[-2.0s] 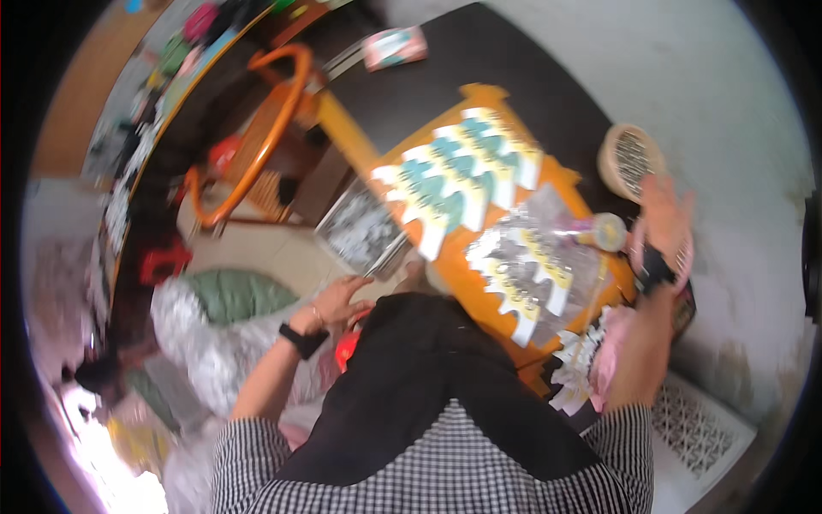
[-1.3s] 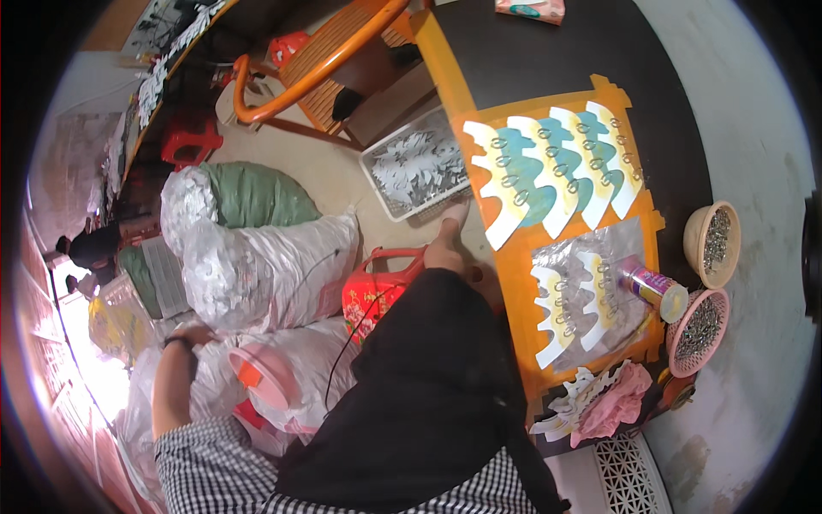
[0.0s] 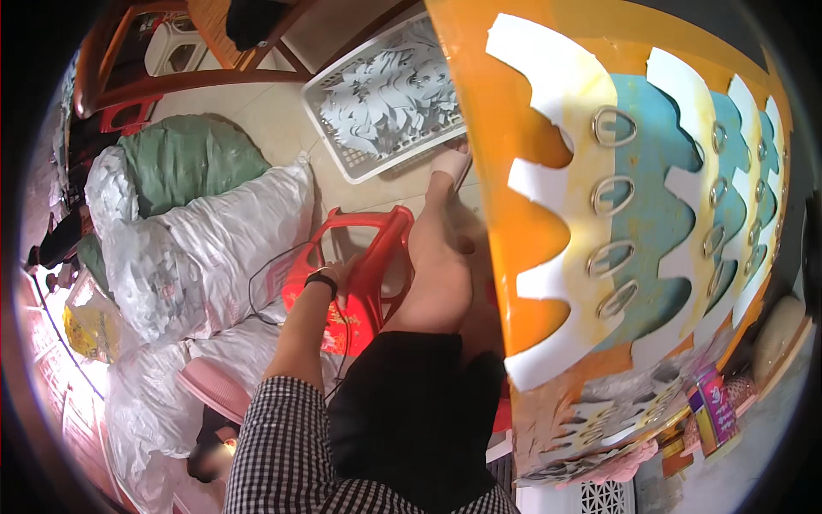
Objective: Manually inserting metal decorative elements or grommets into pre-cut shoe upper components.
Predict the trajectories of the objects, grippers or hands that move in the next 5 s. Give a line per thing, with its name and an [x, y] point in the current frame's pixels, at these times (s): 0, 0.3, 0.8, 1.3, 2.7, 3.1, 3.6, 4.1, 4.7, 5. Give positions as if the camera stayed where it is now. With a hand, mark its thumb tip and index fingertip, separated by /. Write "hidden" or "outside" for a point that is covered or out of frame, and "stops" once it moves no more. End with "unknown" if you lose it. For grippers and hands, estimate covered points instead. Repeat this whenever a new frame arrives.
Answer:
white and yellow shoe upper piece with metal rings: [584, 424] [584, 424] [584, 424] [584, 424] [584, 424] [584, 424] [589, 408] [575, 421] [571, 436] [577, 435]
left hand: [340, 310]/[353, 258] [350, 302]/[369, 259] [279, 297]/[291, 279] [335, 239]/[352, 226] [396, 188]/[396, 182] [444, 305]/[472, 287] [598, 350]/[628, 341] [578, 372]/[616, 360] [575, 404]/[613, 394] [577, 421]/[613, 393]

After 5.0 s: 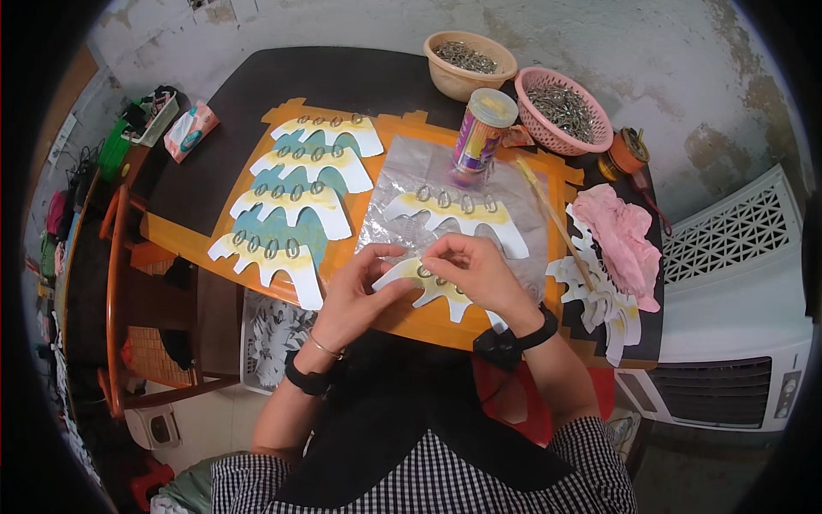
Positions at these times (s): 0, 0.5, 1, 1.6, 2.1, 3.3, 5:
white and yellow shoe upper piece with metal rings: [443, 287] [444, 287] [444, 286] [436, 283] [435, 288] [422, 289] [425, 292]
left hand: [409, 285]/[404, 254] [420, 283]/[405, 247] [422, 278]/[395, 230] [416, 273]/[385, 226] [415, 278]/[388, 229] [403, 285]/[409, 247] [403, 285]/[410, 278]
right hand: [425, 264]/[424, 263] [428, 268]/[424, 262] [432, 266]/[425, 258] [429, 264]/[430, 258] [420, 269]/[425, 264] [416, 276]/[417, 273] [432, 280]/[430, 274]

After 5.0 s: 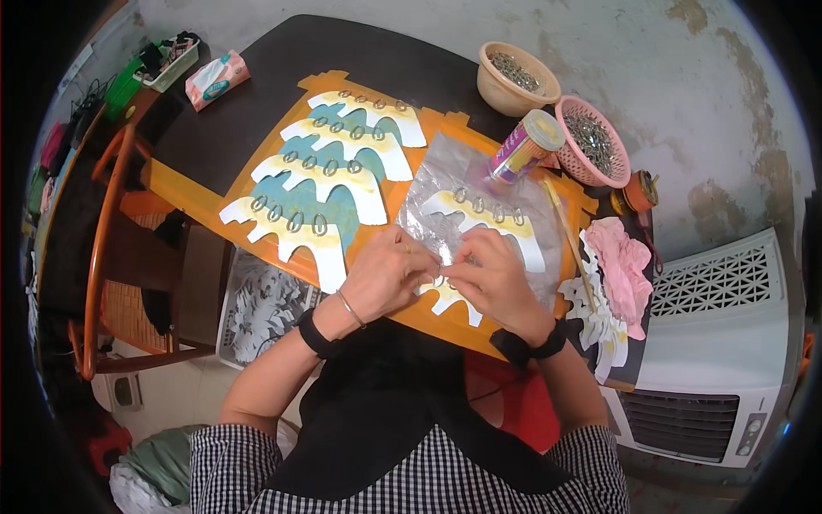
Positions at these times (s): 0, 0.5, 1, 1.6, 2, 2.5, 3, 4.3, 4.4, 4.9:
white and yellow shoe upper piece with metal rings: [450, 290] [448, 291] [448, 292] [445, 292] [442, 293] [439, 296] [434, 294] stops
left hand: [423, 280]/[433, 275] [426, 278]/[433, 273] [422, 277]/[429, 274] [418, 281]/[422, 274] [420, 280]/[425, 275] [417, 282]/[421, 274] [411, 277]/[417, 269] [409, 287]/[401, 274] [407, 284]/[399, 274] [415, 277]/[402, 268]
right hand: [455, 280]/[456, 274] [455, 286]/[452, 279] [455, 286]/[454, 277] [451, 289]/[448, 282] [450, 304]/[451, 291] [444, 307]/[437, 284] [440, 307]/[439, 291] [437, 307]/[434, 290] [437, 310]/[432, 287] [439, 312]/[436, 296]

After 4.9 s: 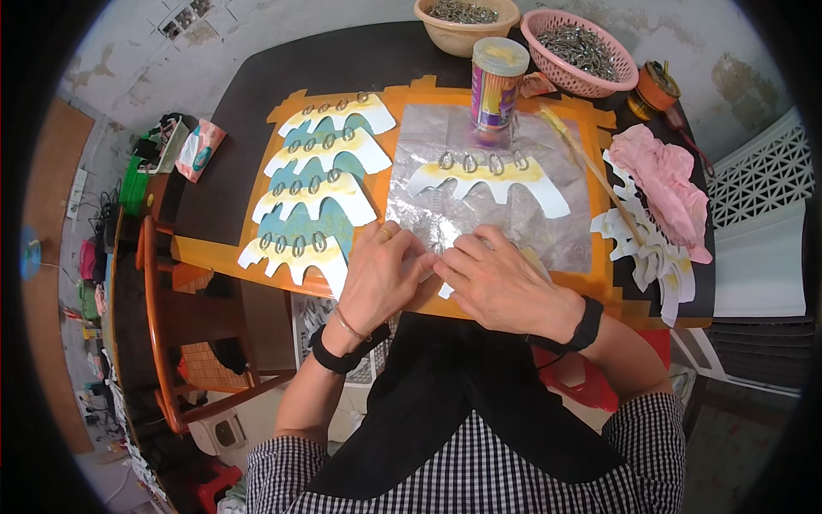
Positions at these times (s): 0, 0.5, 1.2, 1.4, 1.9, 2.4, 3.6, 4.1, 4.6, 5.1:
left hand: [428, 260]/[413, 255] [420, 261]/[410, 259] [422, 266]/[407, 257] [419, 265]/[403, 257] [422, 269]/[418, 254] [423, 279]/[425, 258] [424, 306]/[427, 276] [435, 322]/[434, 276] stops
right hand: [461, 290]/[453, 274] [464, 287]/[454, 273] [464, 288]/[459, 279] [462, 289]/[458, 280] [463, 286]/[455, 276] [460, 269]/[449, 258] [461, 289]/[454, 272] stops

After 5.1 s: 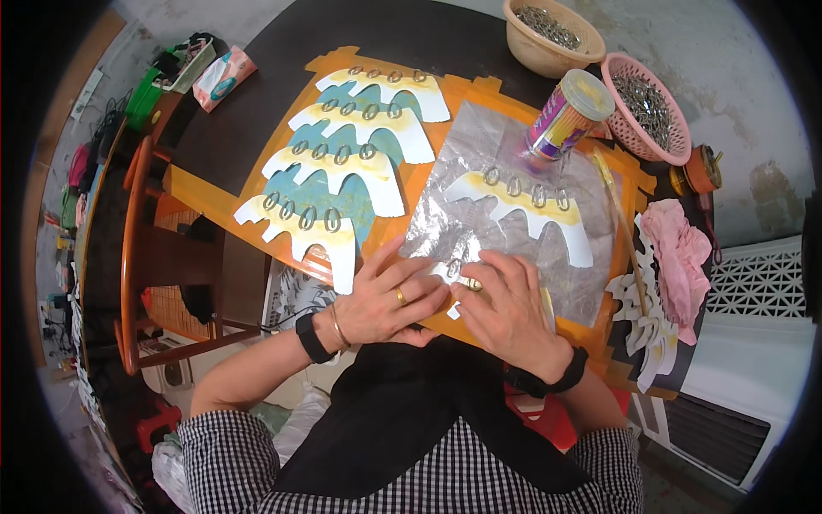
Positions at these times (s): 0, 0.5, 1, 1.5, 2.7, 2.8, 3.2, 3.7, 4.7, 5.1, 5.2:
white and yellow shoe upper piece with metal rings: [462, 290] [466, 291] [479, 292] [498, 276] [485, 261] [482, 264] [475, 273] [476, 273] [498, 270] [498, 279] [495, 281]
left hand: [437, 337]/[442, 293] [446, 286]/[448, 257] [445, 286]/[460, 264] [472, 277]/[463, 241] [478, 264]/[452, 224] [477, 263]/[447, 221] [472, 269]/[434, 218] [474, 271]/[428, 225] [486, 274]/[500, 239] [485, 272]/[497, 247] [483, 273]/[490, 264]
right hand: [467, 308]/[461, 287] [469, 306]/[462, 289] [484, 291]/[484, 263] [501, 257]/[492, 250] [490, 257]/[492, 248] [490, 256]/[499, 249] [490, 266]/[491, 257] [481, 265]/[483, 253] [497, 268]/[504, 263] [500, 279]/[506, 275] [505, 279]/[511, 276]

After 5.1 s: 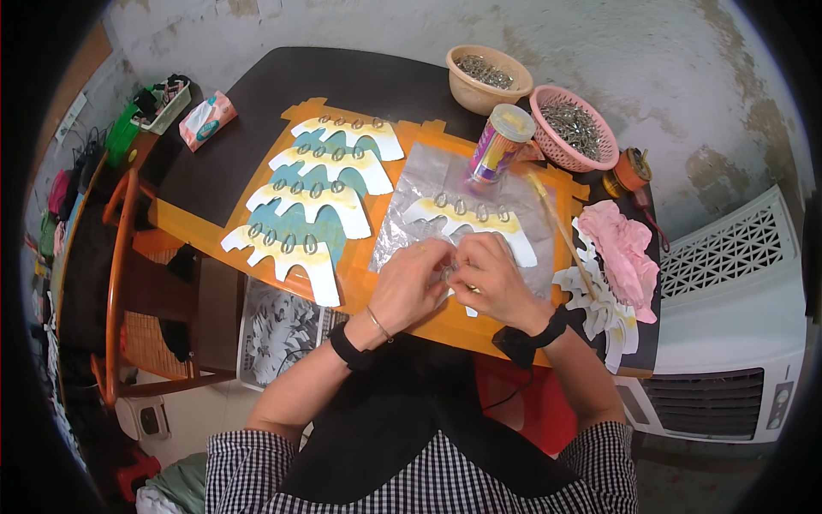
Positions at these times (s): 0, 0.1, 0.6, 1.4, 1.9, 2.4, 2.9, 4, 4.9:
left hand: [443, 282]/[450, 258] [441, 283]/[446, 274] [444, 285]/[447, 277] [445, 286]/[446, 279] [445, 286]/[446, 280] [444, 287]/[443, 278] [445, 284]/[441, 280] [438, 287]/[441, 284] [421, 290]/[434, 280]
right hand: [456, 286]/[461, 280] [460, 285]/[465, 281] [456, 277]/[461, 273] [465, 287]/[466, 281] [465, 288]/[465, 283] [461, 284]/[454, 277] [461, 279]/[453, 275] [472, 293]/[465, 281] [457, 309]/[451, 290]

